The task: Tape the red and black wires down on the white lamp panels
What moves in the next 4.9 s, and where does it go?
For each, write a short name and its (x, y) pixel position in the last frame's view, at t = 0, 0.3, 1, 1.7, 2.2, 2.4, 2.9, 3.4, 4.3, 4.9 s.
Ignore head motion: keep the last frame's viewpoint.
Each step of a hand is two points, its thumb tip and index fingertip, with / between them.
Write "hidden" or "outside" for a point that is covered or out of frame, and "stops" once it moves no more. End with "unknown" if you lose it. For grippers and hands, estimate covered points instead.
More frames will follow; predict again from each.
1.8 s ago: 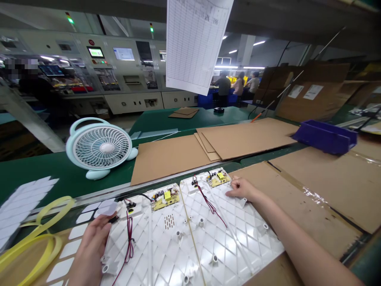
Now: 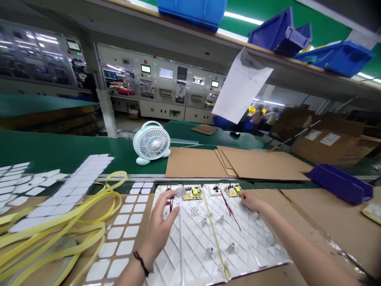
white square sticker: (183, 202) (197, 211) (196, 214) (197, 214) stops
right hand: (241, 200)/(243, 198) (202, 201)/(203, 200) (196, 206)/(199, 208) (195, 207)/(199, 209) (196, 205)/(199, 209) (196, 205)/(199, 209) (195, 207)/(198, 210) (197, 211)/(194, 202) (213, 216)/(202, 214) outside

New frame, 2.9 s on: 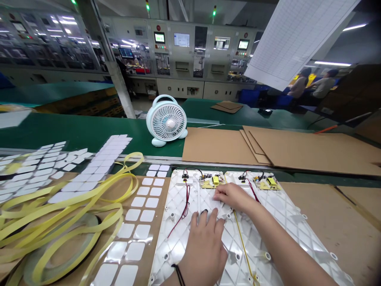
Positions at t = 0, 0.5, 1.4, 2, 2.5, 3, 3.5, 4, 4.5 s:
black tape strip: hidden hidden hidden hidden outside outside outside (169, 273) (248, 207)
tape roll with yellow backing: (64, 248) (64, 248) (64, 248) (64, 248) (54, 283) (63, 270) (54, 283) (50, 271) (50, 271)
left hand: (227, 245)/(226, 221) (224, 245)/(224, 224) outside/(217, 258) outside outside outside outside outside (188, 201)/(192, 200)
right hand: (214, 196)/(219, 200) (217, 201)/(213, 190) (238, 210)/(223, 205) outside outside outside outside outside (238, 200)/(231, 199)

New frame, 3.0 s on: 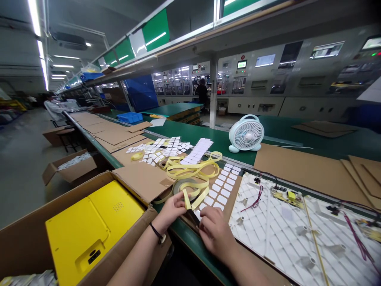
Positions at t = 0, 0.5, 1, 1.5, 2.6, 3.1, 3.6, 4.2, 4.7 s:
black tape strip: (193, 217) (198, 212) (253, 209) (332, 205) (284, 191) (302, 183) (294, 189) (300, 192) (307, 190)
red and black wires: (257, 202) (257, 202) (257, 202) (257, 202) (270, 201) (272, 199) (271, 201) (276, 197) (277, 199)
left hand: (189, 211)/(192, 195) (192, 211)/(194, 214) (201, 199)/(201, 203) (262, 189)/(265, 191) (275, 198)/(273, 201) (273, 194)/(271, 198) (275, 197)/(274, 203) (276, 195)/(283, 195) (273, 193)/(274, 194)
right hand: (204, 225)/(203, 229) (208, 213)/(211, 218) (209, 241)/(211, 239) (321, 196)/(313, 195) (284, 199)/(287, 185) (285, 197)/(300, 184) (283, 198)/(292, 185) (287, 194)/(302, 190) (304, 201)/(316, 187)

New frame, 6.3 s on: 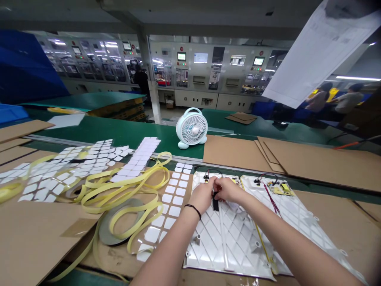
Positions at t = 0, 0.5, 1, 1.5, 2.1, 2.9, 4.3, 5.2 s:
black tape strip: (215, 201) (215, 198) (214, 196) (216, 192) (215, 193) (215, 200) stops
black tape strip: hidden hidden hidden hidden hidden hidden (150, 285) (151, 261)
red and black wires: (213, 195) (213, 195) (213, 194) (215, 194) (219, 195) (222, 196) stops
tape roll with yellow backing: (123, 222) (123, 222) (123, 222) (123, 222) (123, 222) (122, 227) (137, 227) (134, 234)
left hand: (211, 194)/(217, 178) (211, 195)/(216, 178) (210, 195)/(215, 176) (212, 201)/(215, 198) (215, 204)/(215, 199) outside/(122, 275) (131, 228)/(121, 256) (149, 254)/(153, 257)
right hand: (218, 198)/(218, 193) (217, 198)/(218, 191) (218, 199)/(214, 191) (220, 196)/(213, 190) (220, 202)/(215, 196) (214, 203)/(211, 192) outside (163, 270)/(160, 280)

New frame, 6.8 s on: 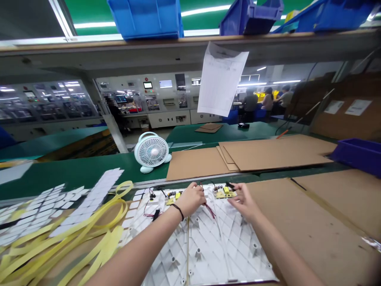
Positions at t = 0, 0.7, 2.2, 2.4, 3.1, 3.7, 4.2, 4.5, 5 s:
black tape strip: hidden (221, 192) (231, 184) (238, 181) (256, 183) (214, 210) (212, 210) (212, 213) (213, 207)
red and black wires: (210, 211) (217, 204) (219, 199) (223, 198) (217, 207) (213, 207) stops
left hand: (205, 201)/(203, 204) (216, 205)/(217, 205) (212, 200)/(215, 200) (213, 200)/(216, 201) (211, 207)/(212, 213) (207, 208)/(213, 203) (207, 208)/(214, 190) stops

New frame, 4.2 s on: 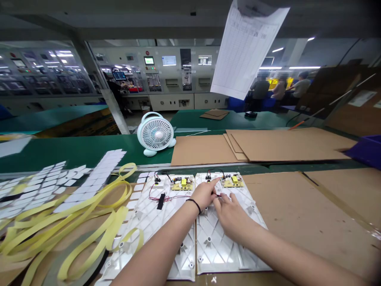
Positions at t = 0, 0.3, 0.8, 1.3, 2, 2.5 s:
red and black wires: (217, 195) (220, 196) (218, 195) (234, 211) (228, 203) (213, 200)
left hand: (214, 196)/(222, 179) (214, 196)/(221, 180) (213, 196)/(221, 177) (212, 204)/(219, 193) (217, 206)/(220, 200) (205, 227)/(216, 219)
right hand: (223, 212)/(215, 202) (223, 218)/(217, 208) (224, 198)/(218, 190) (224, 196)/(216, 188) (226, 201)/(219, 196) (221, 199)/(216, 193)

